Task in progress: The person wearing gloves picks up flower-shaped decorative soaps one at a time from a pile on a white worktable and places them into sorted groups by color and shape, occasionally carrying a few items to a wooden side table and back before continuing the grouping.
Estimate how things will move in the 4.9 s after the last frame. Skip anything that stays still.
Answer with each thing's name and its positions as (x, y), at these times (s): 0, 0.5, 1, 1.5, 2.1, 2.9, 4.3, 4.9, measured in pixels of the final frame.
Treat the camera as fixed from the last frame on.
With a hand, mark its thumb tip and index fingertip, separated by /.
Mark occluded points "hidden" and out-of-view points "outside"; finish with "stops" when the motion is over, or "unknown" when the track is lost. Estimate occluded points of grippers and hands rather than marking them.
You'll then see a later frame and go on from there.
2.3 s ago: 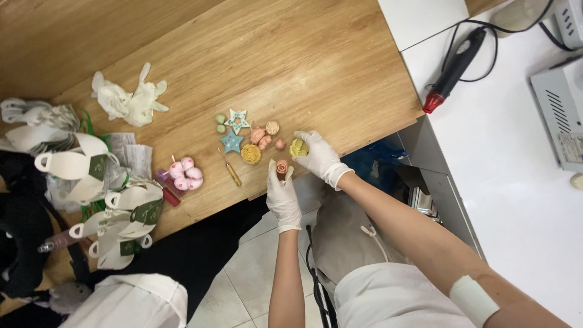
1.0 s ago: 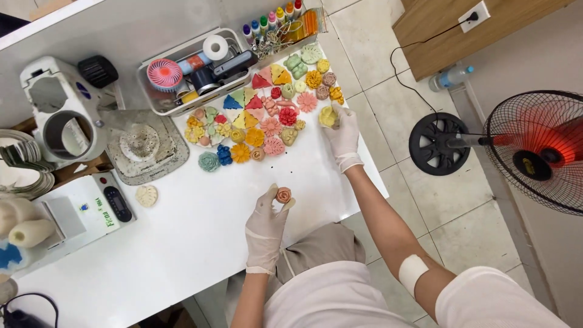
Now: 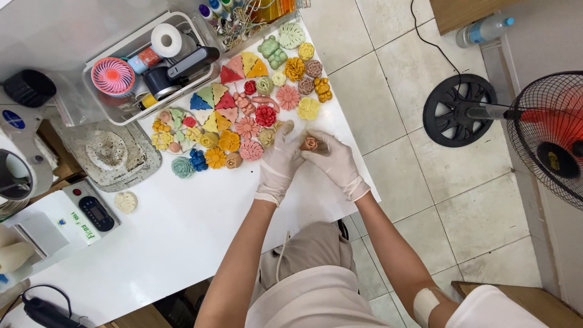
peach rose soap: (311, 143) (335, 114) (352, 117) stops
beige textured ball soap: outside outside outside outside outside outside (244, 244) (325, 149)
pair of peach molded soaps: outside outside outside outside outside outside (228, 249) (295, 191)
left hand: (304, 155)/(303, 134) (302, 183)/(291, 164) (264, 219)/(248, 205) (185, 301)/(183, 294) outside outside (226, 290)/(214, 283) (303, 216)/(294, 193)
right hand: (305, 156)/(309, 132) (328, 118)/(340, 102) (324, 145)/(356, 116) (213, 237)/(204, 219) outside outside (244, 259)/(235, 240) (321, 158)/(323, 138)

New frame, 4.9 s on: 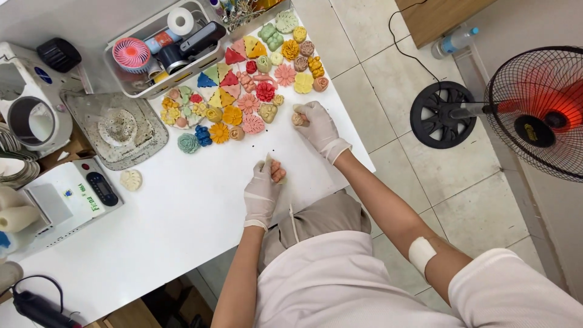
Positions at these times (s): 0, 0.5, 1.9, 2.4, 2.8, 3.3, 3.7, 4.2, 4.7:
small pink ball soap: hidden (313, 113) (294, 95) stops
beige textured ball soap: (299, 118) (298, 117) (302, 122) (313, 116) (318, 117) (316, 108) (313, 107) (306, 101) (306, 101)
pair of peach molded soaps: (277, 171) (279, 173) (284, 175) (299, 130) (301, 120) (298, 115) (297, 116) (291, 110) (291, 110)
left hand: (281, 182)/(272, 159) (281, 180)/(272, 159) (283, 184)/(269, 160) (303, 142)/(285, 117) (304, 135)/(291, 112) (305, 128)/(288, 116) (303, 130)/(287, 114) (275, 166)/(265, 161) (185, 311)/(170, 324)
right hand: (296, 126)/(296, 107) (308, 118)/(305, 100) (301, 130)/(298, 108) (307, 123)/(313, 103) (312, 123)/(320, 104) (312, 114)/(321, 98) (311, 114)/(319, 99) (297, 131)/(300, 112) (173, 237)/(162, 228)

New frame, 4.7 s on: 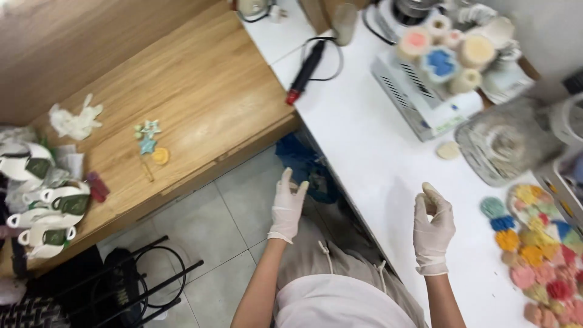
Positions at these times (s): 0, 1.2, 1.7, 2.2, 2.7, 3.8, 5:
white and green star soap: (151, 128) hidden (175, 140) (222, 115) (302, 127) outside (506, 325)
blue star soap: (147, 145) (147, 145) (149, 156) (157, 147) (199, 123) (439, 228) (449, 300)
golden round flower soap: (160, 156) hidden (157, 166) (164, 158) (194, 138) (426, 245) (447, 317)
left hand: (309, 188)/(293, 170) (190, 171)/(152, 152) (179, 168)/(156, 155) (177, 157)/(155, 147) (186, 128)/(201, 133) (430, 222)/(441, 233) (457, 312)/(457, 293)
right hand: (417, 199)/(427, 188) (183, 155)/(170, 143) (188, 148)/(179, 135) (229, 117)/(225, 113) (305, 129)/(301, 122) outside (477, 327)/(474, 311)

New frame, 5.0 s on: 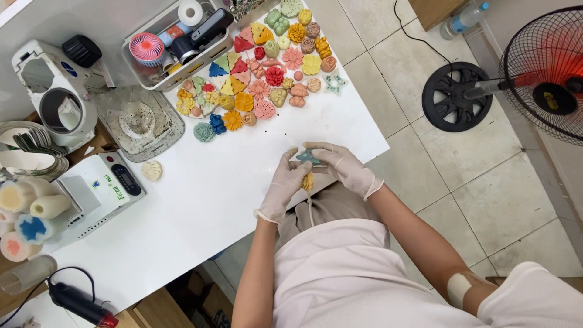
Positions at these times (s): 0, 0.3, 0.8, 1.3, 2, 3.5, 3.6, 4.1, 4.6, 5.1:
blue star soap: (308, 158) (323, 120) (329, 116) (326, 111) (320, 111) stops
golden round flower soap: (307, 181) (281, 195) (266, 204) (273, 199) (292, 156) (262, 145) stops
cream round flower soap: (151, 170) (151, 170) (151, 170) (151, 170) (151, 170) (151, 170) (151, 170) (137, 178) (269, 167) (268, 145)
left hand: (308, 163)/(299, 152) (279, 177)/(280, 172) (266, 185)/(269, 182) (274, 180)/(277, 178) (287, 147)/(291, 153) (237, 228)/(238, 222) (229, 239)/(229, 232) (212, 313)/(214, 304) (205, 274)/(207, 265) (226, 253)/(229, 245)
right hand: (315, 153)/(306, 146) (328, 121)/(329, 113) (325, 127)/(339, 109) (327, 125)/(333, 103) (287, 172)/(287, 141) (249, 180)/(242, 162) (224, 195)/(212, 175) (143, 188)/(129, 161) (259, 182)/(265, 154) (265, 161)/(261, 134)

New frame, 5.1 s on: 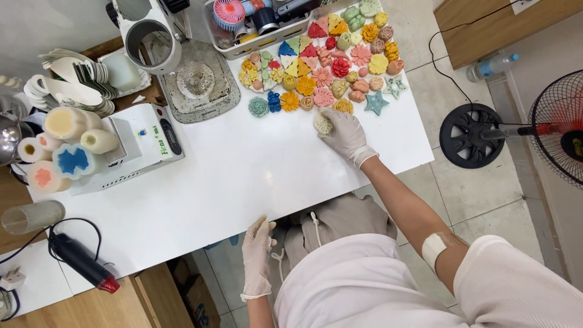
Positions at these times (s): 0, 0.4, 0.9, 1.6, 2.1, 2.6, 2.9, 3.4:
cream round flower soap: (322, 124) (321, 121) (318, 119) (364, 85) stops
pair of small green ball soaps: outside outside outside outside outside outside (248, 256) (355, 186)
left hand: (266, 223)/(266, 217) (265, 221)/(265, 216) (261, 226)/(261, 221) (208, 313)/(210, 313) outside outside (238, 243)/(246, 234) (345, 171)/(352, 172)
right hand: (320, 138)/(324, 110) (317, 137)/(325, 105) (320, 133)/(316, 104) (232, 221)/(226, 214) outside (229, 290)/(225, 287) (236, 255)/(224, 238) (361, 184)/(355, 171)

